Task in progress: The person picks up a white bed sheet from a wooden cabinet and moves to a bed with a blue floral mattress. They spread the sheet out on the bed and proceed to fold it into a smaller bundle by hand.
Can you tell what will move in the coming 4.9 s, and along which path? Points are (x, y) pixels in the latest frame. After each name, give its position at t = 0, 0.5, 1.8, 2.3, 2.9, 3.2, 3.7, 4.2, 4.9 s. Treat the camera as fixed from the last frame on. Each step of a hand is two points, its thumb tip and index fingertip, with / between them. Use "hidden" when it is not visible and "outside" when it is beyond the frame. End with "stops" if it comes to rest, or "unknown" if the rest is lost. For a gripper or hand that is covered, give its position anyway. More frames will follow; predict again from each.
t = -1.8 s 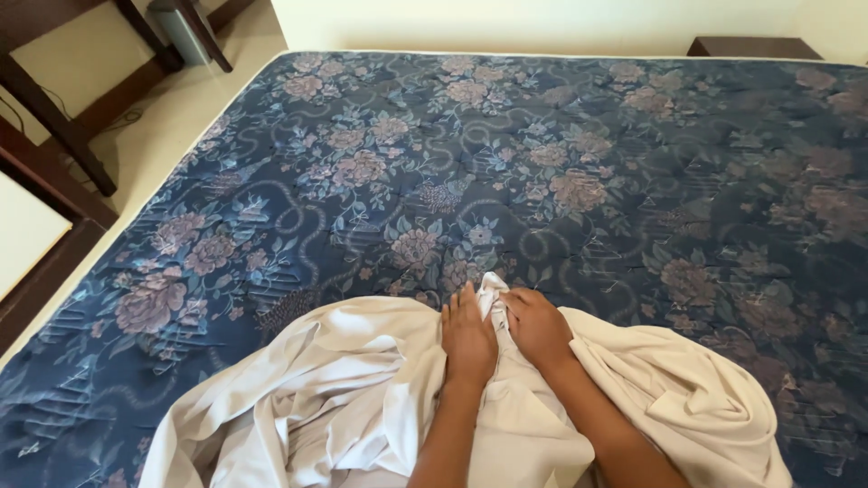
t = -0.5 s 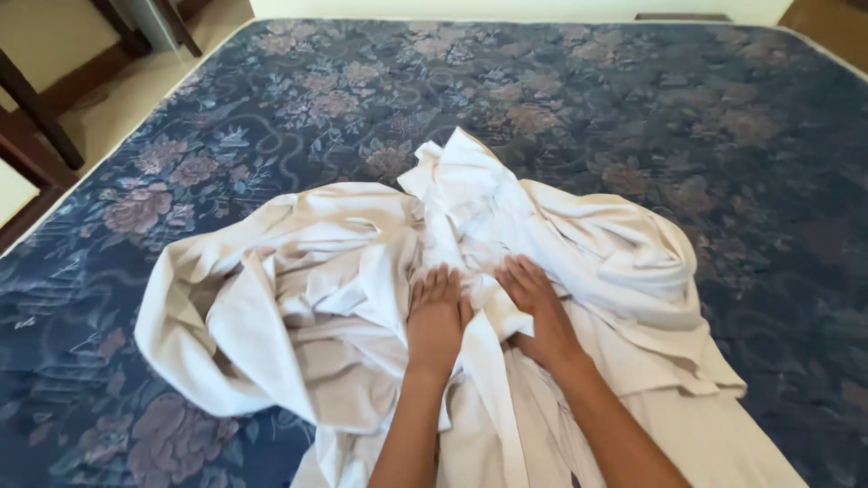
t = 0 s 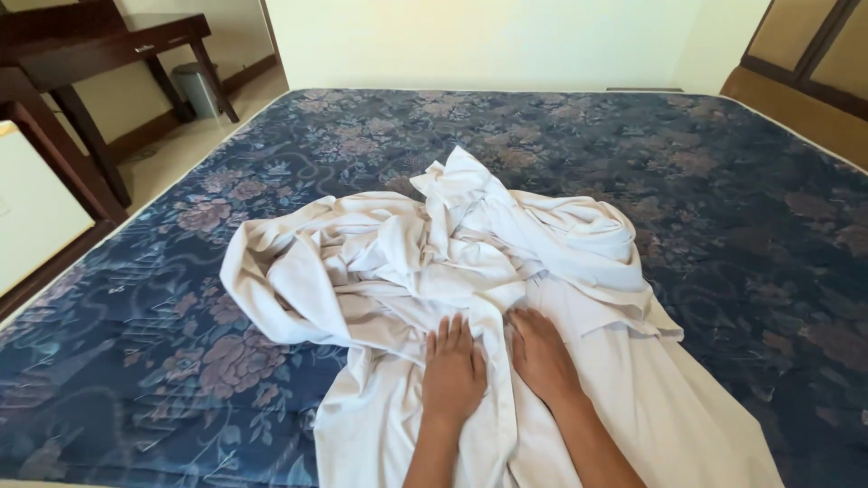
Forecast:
white bed sheet: (481, 319) (486, 327) (484, 347) (479, 345) (474, 325) (485, 326) (490, 326) (485, 355) (470, 339)
left hand: (477, 351)/(463, 323) (487, 387)/(462, 348) (483, 429)/(453, 385) (467, 430)/(442, 383) (408, 358)/(378, 322) (408, 359)/(396, 330) (372, 376)/(361, 351) (330, 422)/(319, 390) (394, 384)/(378, 340)
right hand: (518, 332)/(513, 313) (490, 373)/(501, 343) (520, 425)/(503, 399) (494, 408)/(497, 365) (415, 345)/(417, 305) (422, 349)/(419, 319) (385, 361)/(378, 338) (345, 403)/(339, 379) (404, 377)/(400, 346)

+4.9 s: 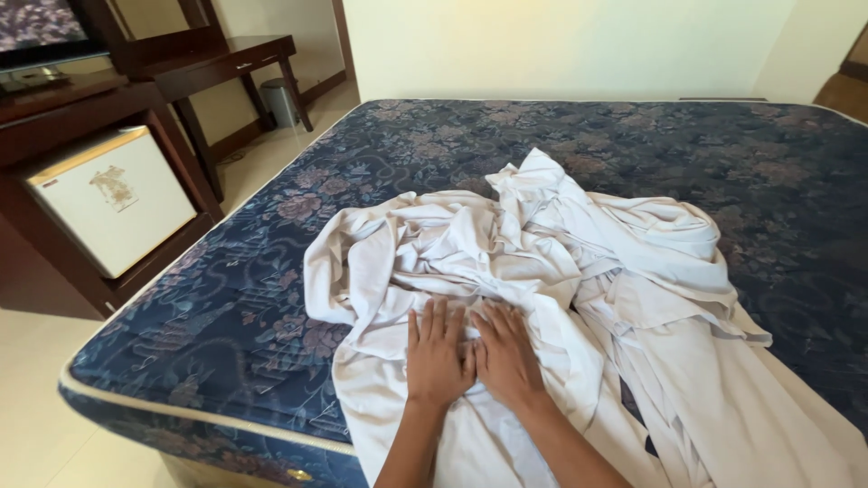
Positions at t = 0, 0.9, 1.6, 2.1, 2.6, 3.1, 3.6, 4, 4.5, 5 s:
white bed sheet: (542, 312) (532, 306) (500, 297) (512, 298) (510, 293) (517, 304) (506, 313) (511, 313) (506, 306) (495, 299)
left hand: (471, 346)/(458, 306) (425, 355)/(425, 337) (374, 351)/(373, 337) (417, 349)/(387, 324) (505, 359)/(493, 314) (507, 375)/(499, 337) (501, 420)/(495, 373) (522, 401)/(497, 356) (575, 354)/(540, 312) (563, 330)/(523, 300)
right hand: (479, 341)/(475, 314) (452, 357)/(436, 336) (396, 363)/(385, 337) (458, 346)/(460, 318) (519, 330)/(525, 311) (524, 350)/(532, 332) (524, 396)/(536, 367) (535, 388)/(542, 356) (604, 340)/(624, 309) (603, 332)/(621, 301)

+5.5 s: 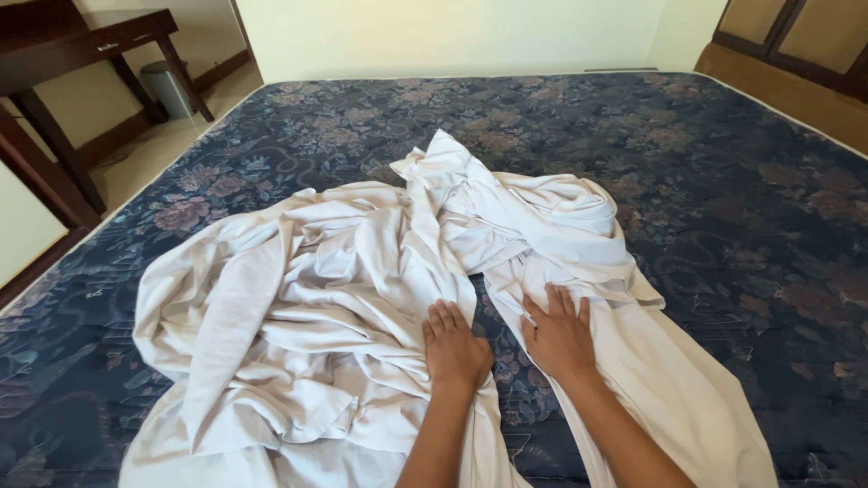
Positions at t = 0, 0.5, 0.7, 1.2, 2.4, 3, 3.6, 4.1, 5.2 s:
white bed sheet: (407, 305) (409, 302) (414, 300) (411, 305) (383, 289) (399, 274) (410, 266) (405, 266) (397, 292)
left hand: (476, 336)/(446, 303) (470, 352)/(445, 318) (471, 356)/(447, 321) (471, 355)/(448, 321) (615, 389)/(603, 337) (638, 340)/(624, 302) (640, 311)/(629, 279) (634, 295)/(623, 267) (577, 366)/(561, 328)
right hand: (524, 321)/(525, 295) (534, 325)/(531, 303) (537, 324)/(534, 306) (535, 327)/(532, 307) (616, 372)/(618, 334) (645, 324)/(641, 297) (647, 300)/(645, 272) (638, 286)/(640, 261) (607, 313)/(610, 295)

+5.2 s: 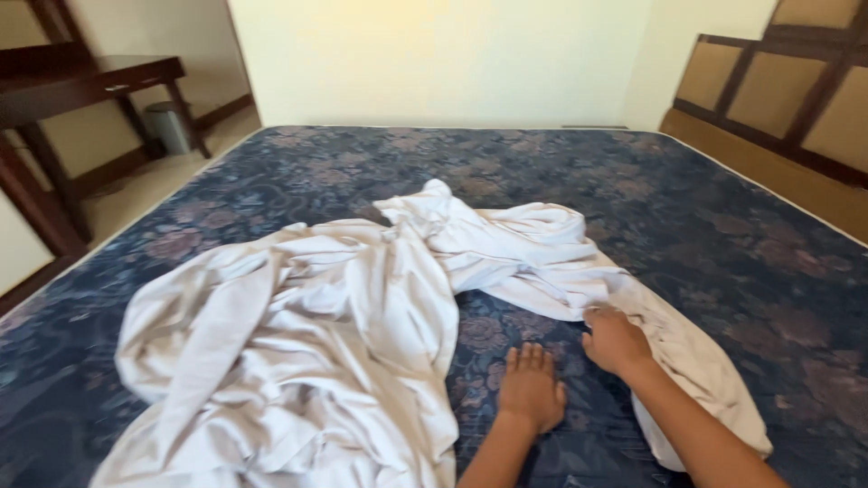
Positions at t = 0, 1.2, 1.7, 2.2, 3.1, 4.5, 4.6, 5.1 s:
white bed sheet: (393, 319) (403, 284) (403, 292) (383, 295) (402, 316) (399, 333) (400, 333) (408, 340)
left hand: (561, 385)/(546, 351) (440, 235)/(400, 219) (433, 260)/(421, 235) (444, 312)/(433, 282) (502, 403)/(492, 377) (501, 355)/(484, 334) (502, 356)/(487, 335) (505, 384)/(498, 367)
right hand: (586, 336)/(588, 320) (453, 226)/(461, 189) (461, 238)/(447, 219) (483, 283)/(464, 266) (553, 369)/(532, 355) (506, 353)/(516, 328) (508, 352)/(516, 328) (512, 375)/(520, 360)

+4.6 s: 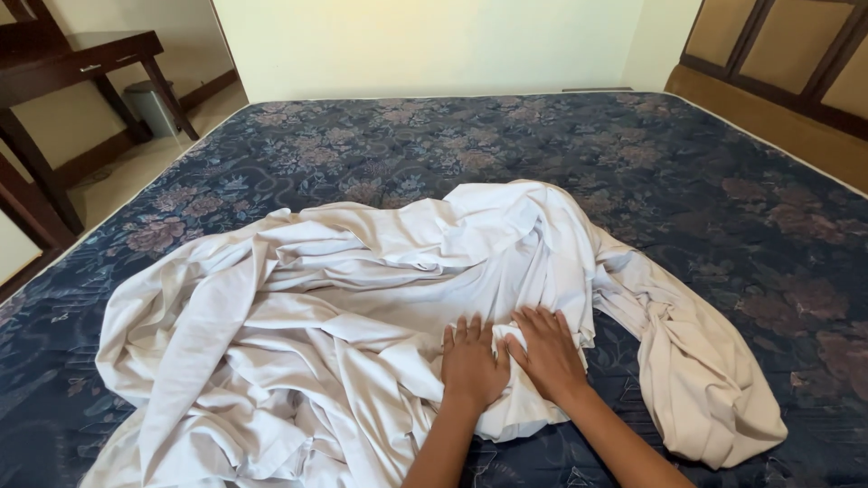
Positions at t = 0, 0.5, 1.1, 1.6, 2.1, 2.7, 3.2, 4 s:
white bed sheet: (393, 323) (401, 330) (397, 339) (394, 344) (393, 310) (403, 328) (401, 346) (383, 346)
left hand: (502, 343)/(486, 320) (507, 373)/(498, 354) (509, 401)/(503, 381) (491, 348)/(470, 320) (467, 359)/(440, 323) (468, 385)/(443, 345) (472, 405)/(447, 365) (472, 427)/(459, 381)
right hand: (508, 338)/(517, 312) (513, 364)/(521, 347) (518, 395)/(525, 368) (496, 347)/(501, 317) (475, 348)/(489, 315) (472, 373)/(499, 334) (478, 387)/(498, 348) (478, 408)/(499, 365)

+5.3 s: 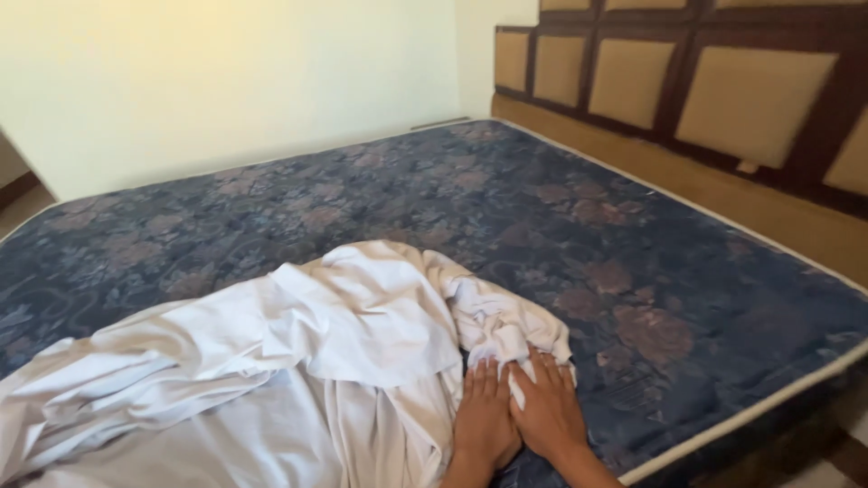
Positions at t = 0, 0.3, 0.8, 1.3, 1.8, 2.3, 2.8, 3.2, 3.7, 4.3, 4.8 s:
white bed sheet: (285, 373) (290, 374) (301, 374) (306, 380) (302, 376) (304, 367) (312, 360) (325, 368) (335, 384) (355, 372) (353, 380)
left hand: (512, 409)/(501, 366) (507, 402)/(498, 366) (572, 407)/(563, 369) (611, 420)/(597, 381) (530, 380)/(516, 339) (495, 362)/(485, 332) (509, 358)/(502, 334) (549, 357)/(536, 336) (577, 398)/(549, 351) (540, 351)/(513, 310) (548, 375)/(517, 333)
right hand: (512, 398)/(511, 359) (508, 394)/(508, 360) (580, 397)/(574, 367) (618, 402)/(615, 375) (540, 373)/(542, 329) (515, 358)/(510, 331) (543, 354)/(526, 335) (582, 354)/(565, 335) (583, 369)/(578, 331) (550, 332)/(544, 306) (574, 351)/(553, 331)

